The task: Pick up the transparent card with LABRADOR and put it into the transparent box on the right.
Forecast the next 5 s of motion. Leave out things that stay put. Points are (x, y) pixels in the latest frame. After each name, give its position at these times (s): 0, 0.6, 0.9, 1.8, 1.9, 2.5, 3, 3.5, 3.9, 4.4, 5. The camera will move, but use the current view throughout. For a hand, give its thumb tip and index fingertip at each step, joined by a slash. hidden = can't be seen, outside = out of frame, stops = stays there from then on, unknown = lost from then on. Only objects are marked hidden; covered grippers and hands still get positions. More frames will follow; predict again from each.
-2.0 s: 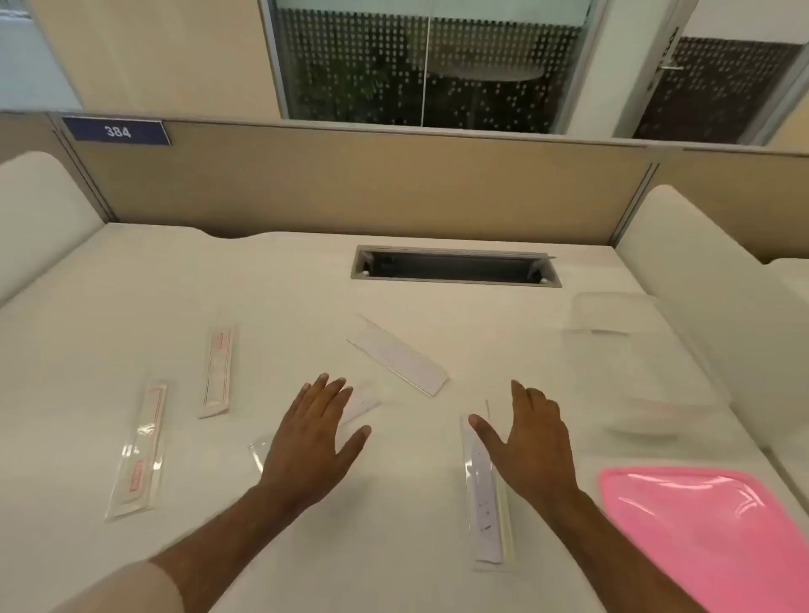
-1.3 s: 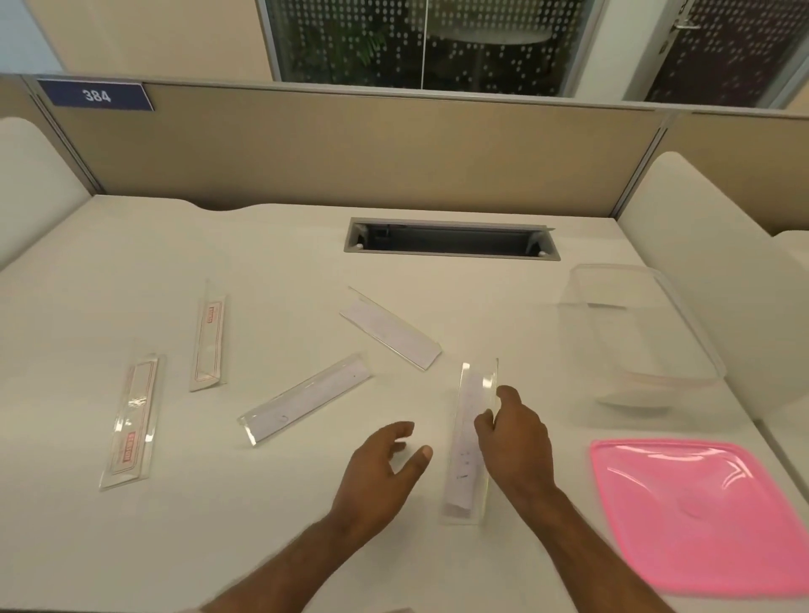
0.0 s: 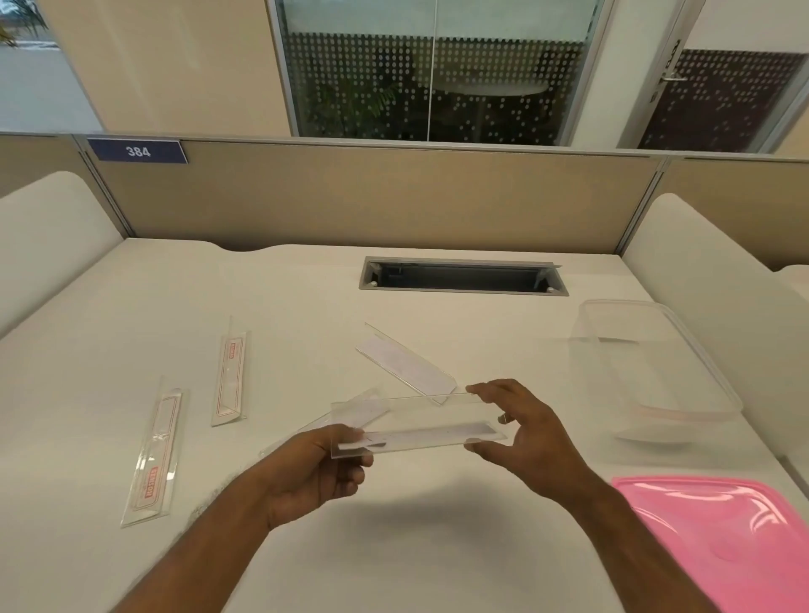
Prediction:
transparent LABRADOR card: (420, 425) (414, 430) (418, 430) (413, 402) (413, 400) (428, 399) (487, 396) (613, 351) (683, 348) (637, 355) (617, 372)
left hand: (365, 435)/(380, 444) (351, 430)/(353, 394) (364, 464)/(356, 398) (345, 442)/(335, 371) (347, 442)/(337, 371) (364, 436)/(351, 364) (424, 433)/(398, 371) (456, 444)/(418, 400) stops
right hand: (468, 442)/(467, 388) (464, 436)/(462, 400) (473, 410)/(462, 412) (503, 425)/(501, 359) (500, 437)/(505, 359) (515, 436)/(521, 362) (563, 439)/(564, 374) (652, 388)/(681, 347) (697, 370)/(740, 340) (640, 381)/(676, 355) (631, 408)/(639, 394)

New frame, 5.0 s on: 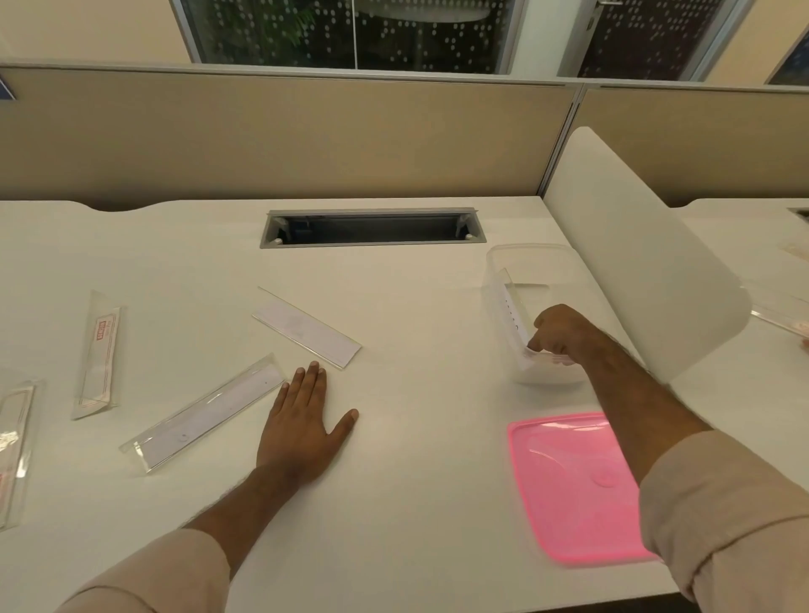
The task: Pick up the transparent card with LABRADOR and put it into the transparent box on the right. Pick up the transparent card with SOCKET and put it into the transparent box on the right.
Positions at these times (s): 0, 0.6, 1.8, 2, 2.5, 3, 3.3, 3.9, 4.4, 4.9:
transparent LABRADOR card: (521, 319) (501, 320) stops
transparent SOCKET card: (205, 413) (205, 413) (209, 406) (208, 399) (201, 383) (242, 386) (245, 391) (242, 393) (249, 393) (268, 396)
left hand: (350, 408)/(315, 365) (336, 406)/(311, 368) (117, 443)/(138, 427) (120, 428)/(136, 418) (104, 380)/(130, 362) (126, 405)/(142, 381) (128, 400)/(157, 394) (115, 413)/(153, 408) (137, 404)/(160, 398) (171, 394)/(193, 388)
right hand: (529, 354)/(540, 338) (511, 310)/(521, 307) (294, 375)/(290, 361) (290, 382)/(285, 369) (297, 383)/(283, 375) (324, 369)/(325, 367) (329, 374)/(325, 374) (335, 369)/(328, 375) (339, 371)/(342, 370) (338, 436)/(332, 362)

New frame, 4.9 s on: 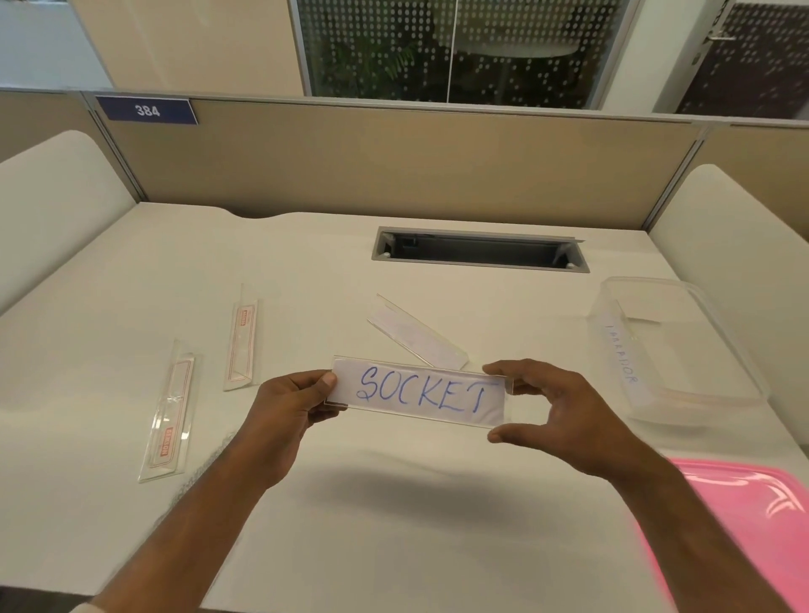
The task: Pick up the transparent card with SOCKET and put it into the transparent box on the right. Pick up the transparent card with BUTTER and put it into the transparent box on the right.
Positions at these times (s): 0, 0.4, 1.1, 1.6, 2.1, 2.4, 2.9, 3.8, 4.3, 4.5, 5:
transparent SOCKET card: (418, 392) (443, 389) (579, 332) (714, 312) (680, 334) (669, 342) (665, 345) (657, 344) stops
transparent BUTTER card: (418, 335) (418, 335) (418, 335) (418, 335) (418, 335) (418, 335) (418, 335) (414, 337) (438, 346) (452, 339) (425, 331)
left hand: (329, 378)/(346, 376) (353, 368)/(367, 365) (421, 391)/(389, 355) (423, 395)/(394, 357) (424, 396)/(393, 357) (424, 395)/(393, 357) (424, 395)/(394, 357) (424, 393)/(394, 354) (421, 389)/(395, 357) (435, 387)/(417, 368) (435, 390)/(430, 382)
right hand: (489, 437)/(484, 369) (509, 434)/(506, 373) (607, 388)/(632, 340) (714, 350)/(764, 314) (681, 381)/(721, 350) (671, 401)/(695, 372) (674, 351)/(691, 343) (458, 343)/(458, 346) (489, 367)/(489, 379) (493, 376)/(489, 390) (445, 390)/(440, 395)

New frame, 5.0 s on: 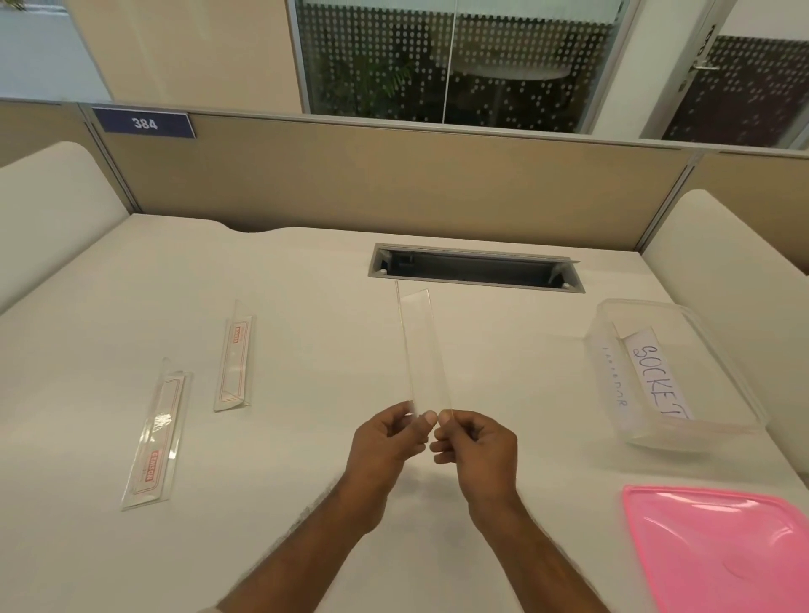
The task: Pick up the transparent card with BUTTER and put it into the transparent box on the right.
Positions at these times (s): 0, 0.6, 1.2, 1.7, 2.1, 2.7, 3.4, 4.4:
transparent BUTTER card: (423, 353) (404, 387) (397, 388) (403, 379) (408, 381) (438, 391) (609, 354) (659, 360)
left hand: (434, 416)/(428, 406) (365, 451)/(355, 392) (326, 433)/(339, 372) (323, 420)/(338, 355) (325, 421)/(345, 359) (362, 421)/(363, 358) (456, 419)/(421, 378) (454, 424)/(423, 382)
right hand: (444, 415)/(438, 420) (459, 397)/(470, 374) (456, 413)/(464, 347) (471, 407)/(479, 337) (482, 414)/(486, 342) (509, 431)/(512, 362) (648, 399)/(681, 346) (667, 397)/(704, 366)

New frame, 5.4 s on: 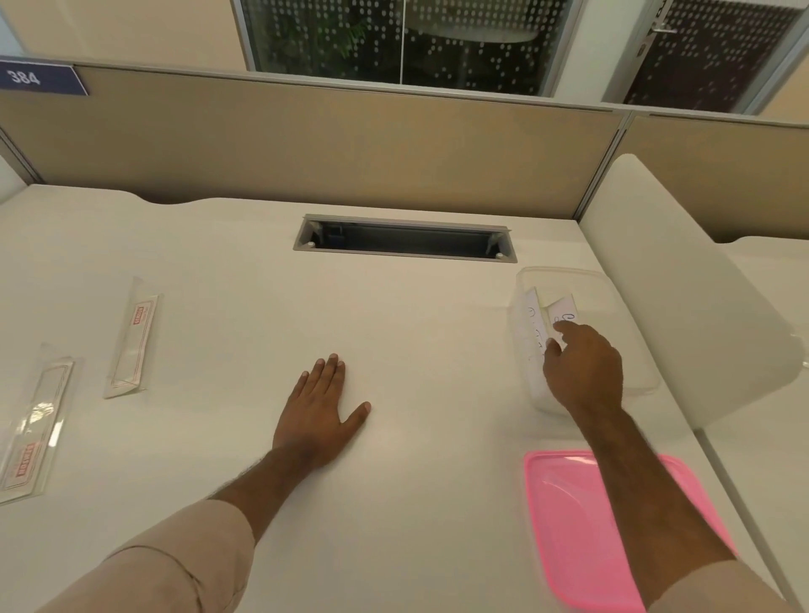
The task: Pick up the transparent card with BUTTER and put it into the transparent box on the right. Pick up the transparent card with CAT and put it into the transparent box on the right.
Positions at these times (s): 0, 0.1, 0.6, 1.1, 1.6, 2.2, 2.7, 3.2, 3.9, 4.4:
transparent CAT card: (133, 343) (133, 343) (133, 343) (133, 343) (152, 322) (230, 326) (303, 352) (308, 373) (303, 364) (306, 375)
left hand: (363, 400)/(336, 357) (363, 399)/(336, 357) (225, 412)/(207, 379) (130, 377)/(100, 371) (112, 361)/(100, 383) (148, 356)/(158, 351) (205, 358)/(222, 348) (230, 398)/(249, 376) (216, 364)/(235, 360) (215, 387)/(230, 370)
right hand: (554, 343)/(560, 326) (538, 346)/(541, 328) (372, 380)/(374, 357) (217, 372)/(218, 350) (206, 332)/(195, 310) (279, 320)/(275, 317) (369, 360)/(360, 353) (380, 389)/(366, 380) (361, 369)/(382, 330) (369, 378)/(380, 338)

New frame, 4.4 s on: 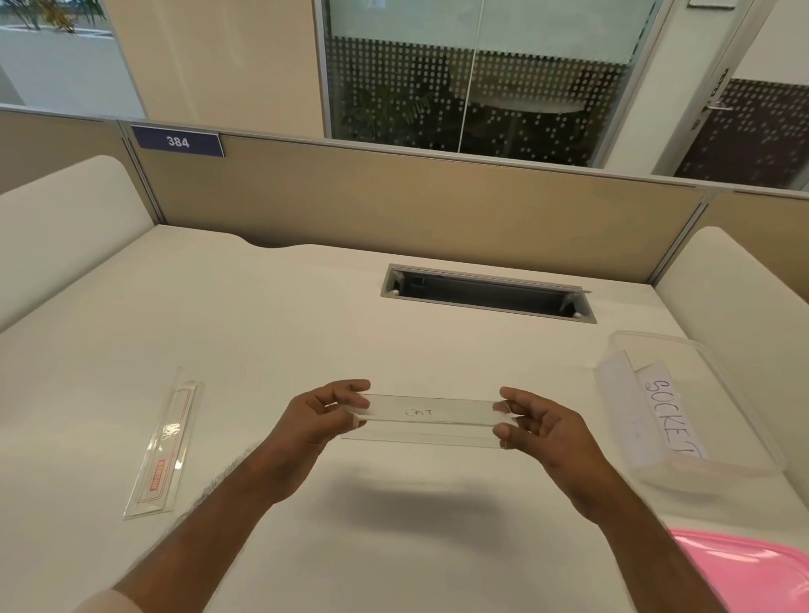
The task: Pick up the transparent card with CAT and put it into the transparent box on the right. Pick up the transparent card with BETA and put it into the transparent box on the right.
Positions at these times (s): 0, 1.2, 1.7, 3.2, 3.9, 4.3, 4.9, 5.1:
transparent CAT card: (426, 421) (440, 386) (452, 387) (755, 387) (694, 398) (677, 407) stops
left hand: (355, 425)/(367, 410) (375, 417)/(375, 355) (382, 418)/(385, 355) (479, 437)/(447, 393) (478, 438)/(446, 392) (478, 437)/(446, 393) (403, 427)/(383, 389) (311, 424)/(295, 389)
right hand: (500, 431)/(500, 391) (518, 421)/(528, 358) (532, 424)/(541, 359) (774, 428)/outside (703, 451)/(737, 420) (694, 444)/(714, 425) (582, 416)/(579, 409) (486, 415)/(486, 408)

